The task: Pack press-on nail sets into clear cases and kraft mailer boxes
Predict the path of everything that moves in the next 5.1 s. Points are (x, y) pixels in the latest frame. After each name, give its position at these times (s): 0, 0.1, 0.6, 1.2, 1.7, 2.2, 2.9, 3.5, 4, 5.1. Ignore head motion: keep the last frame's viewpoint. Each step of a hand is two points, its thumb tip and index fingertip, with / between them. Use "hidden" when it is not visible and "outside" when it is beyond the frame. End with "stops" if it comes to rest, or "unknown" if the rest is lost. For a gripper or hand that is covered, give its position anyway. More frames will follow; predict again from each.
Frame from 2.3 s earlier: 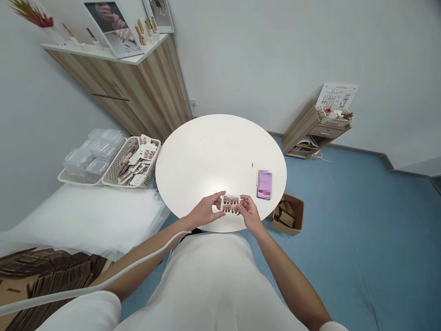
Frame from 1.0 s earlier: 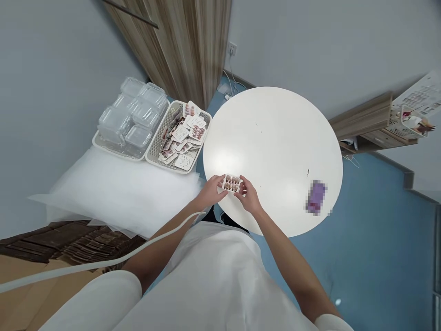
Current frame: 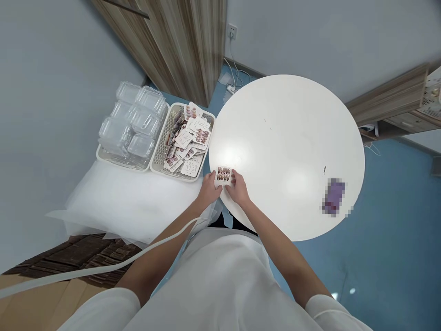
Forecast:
white card of press-on nails: (223, 176) (224, 176) (222, 167) (223, 166) stops
clear hinged plastic case: (141, 145) (141, 145) (141, 145) (141, 145) (141, 145) (141, 145) (141, 145) (141, 145) (139, 147) (200, 240)
left hand: (221, 187)/(216, 171) (220, 187)/(216, 172) (219, 181)/(215, 165) (219, 180)/(216, 164) (227, 204)/(222, 191) (226, 236)/(220, 220) (159, 239)/(156, 223) (142, 171)/(140, 165) (147, 158)/(136, 152) (191, 264)/(183, 244)
right hand: (228, 187)/(232, 170) (227, 189)/(233, 173) (225, 183)/(231, 168) (225, 188)/(232, 171) (249, 222)/(247, 207) (249, 237)/(242, 229) (181, 227)/(179, 218) (155, 162)/(155, 146) (149, 159)/(148, 144) (205, 255)/(215, 230)

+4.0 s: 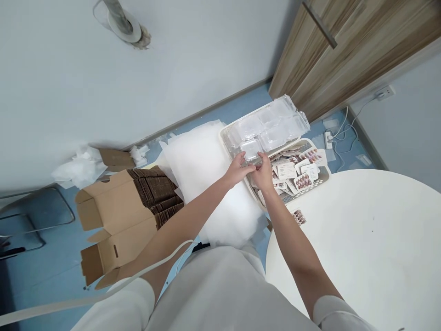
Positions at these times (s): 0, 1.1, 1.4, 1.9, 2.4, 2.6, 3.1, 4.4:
clear hinged plastic case: (252, 150) (255, 291) outside outside outside outside outside outside
left hand: (254, 168)/(246, 151) (238, 306)/(240, 276) outside/(258, 315) outside outside outside outside outside
right hand: (251, 166)/(258, 153) (254, 313)/(272, 294) outside outside outside outside outside outside

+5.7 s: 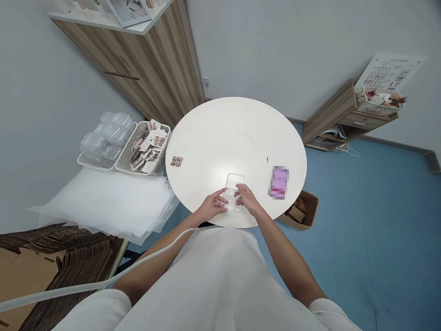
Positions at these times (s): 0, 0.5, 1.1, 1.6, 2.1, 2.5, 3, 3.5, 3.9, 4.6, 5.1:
white card of press-on nails: (176, 162) (176, 162) (176, 162) (176, 162) (176, 162) (176, 162) (176, 162) (178, 164) (184, 166) (224, 192) (230, 189)
clear hinged plastic case: (233, 196) (230, 195) (227, 196) (230, 188) stops
left hand: (228, 210)/(226, 189) (225, 208)/(223, 189) (221, 208)/(221, 193) (225, 202)/(226, 192) (226, 200)/(225, 188) (217, 200)/(216, 190) (173, 169)/(172, 157) (174, 169)/(175, 156) (179, 172)/(179, 159) (218, 197)/(221, 184) (225, 195)/(227, 181)
right hand: (240, 185)/(236, 187) (235, 201)/(238, 191) (232, 205)/(237, 195) (234, 198)/(237, 190) (234, 197)/(236, 189) (236, 198)/(242, 188) (189, 176)/(193, 165) (180, 168)/(185, 159) (187, 171)/(190, 160) (228, 200)/(232, 185) (233, 196)/(236, 183)

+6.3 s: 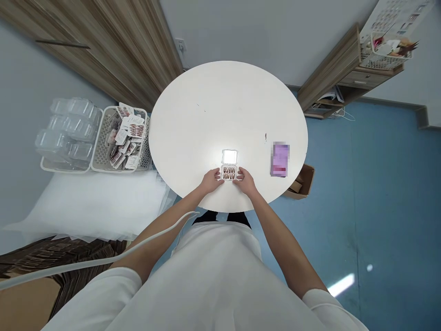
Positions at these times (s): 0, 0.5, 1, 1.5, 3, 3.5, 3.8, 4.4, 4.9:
white card of press-on nails: (229, 173) (225, 176) (208, 189) (203, 195) (201, 196) (215, 196) (219, 192) (181, 174) (163, 158)
clear hinged plastic case: (229, 170) (226, 175) (209, 185) (204, 191) (202, 195) (216, 195) (219, 191) (181, 174) (164, 158)
left hand: (224, 182)/(221, 169) (219, 178)/(222, 174) (202, 189)/(204, 184) (193, 196)/(198, 186) (193, 203)/(199, 188) (208, 204)/(208, 205) (212, 207)/(208, 180) (178, 186)/(170, 169) (163, 168)/(158, 154)
right hand: (234, 181)/(239, 167) (233, 182)/(234, 172) (218, 197)/(222, 181) (209, 190)/(213, 187) (212, 199)/(212, 186) (222, 198)/(224, 190) (226, 195)/(232, 178) (191, 185)/(190, 162) (169, 166)/(172, 150)

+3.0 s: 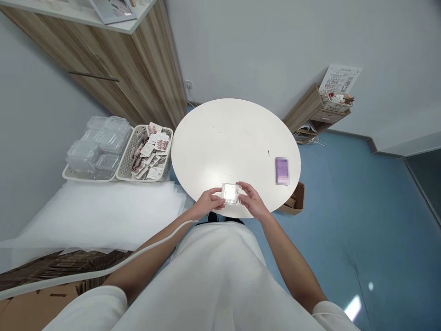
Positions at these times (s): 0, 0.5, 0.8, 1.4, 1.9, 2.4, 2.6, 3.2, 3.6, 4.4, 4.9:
white card of press-on nails: (231, 194) (242, 194) (244, 191) (208, 179) (185, 169) (185, 165) stops
clear hinged plastic case: (231, 194) (242, 194) (244, 191) (208, 179) (185, 169) (185, 165) stops
left hand: (225, 201)/(224, 190) (236, 201)/(233, 204) (241, 203)/(234, 182) (206, 189)/(198, 175) (184, 177)/(180, 166) (183, 176)/(179, 163) (183, 176)/(179, 163) (183, 185)/(175, 175) (182, 213)/(177, 205) (137, 239)/(130, 230) (135, 215)/(119, 211)
right hand: (242, 195)/(239, 186) (248, 195)/(247, 191) (251, 193)/(252, 182) (216, 189)/(215, 169) (190, 176)/(193, 162) (190, 173)/(193, 159) (190, 173)/(193, 159) (198, 185)/(201, 168) (205, 200)/(200, 192) (151, 230)/(144, 221) (132, 207)/(131, 196)

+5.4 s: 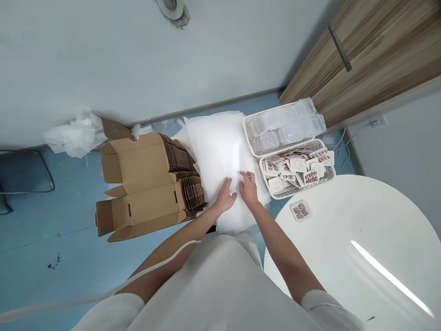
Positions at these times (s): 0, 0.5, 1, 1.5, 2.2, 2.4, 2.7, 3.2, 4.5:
white foam wrapping sheet: (236, 177) (236, 178) (237, 181) (244, 188) (296, 276) (311, 288) (313, 292) (308, 286) (311, 287)
left hand: (235, 194)/(231, 179) (236, 196)/(233, 181) (236, 194)/(232, 178) (230, 197)/(222, 176) (280, 258)/(277, 252) (303, 277)/(298, 270) (311, 283)/(307, 274) (305, 265)/(306, 252) (286, 224)/(295, 208)
right hand: (243, 183)/(241, 172) (244, 181)/(241, 175) (241, 167)/(245, 157) (262, 189)/(261, 184) outside/(349, 314) outside/(354, 330) outside/(347, 327) (330, 319)/(344, 316) (304, 268)/(313, 258)

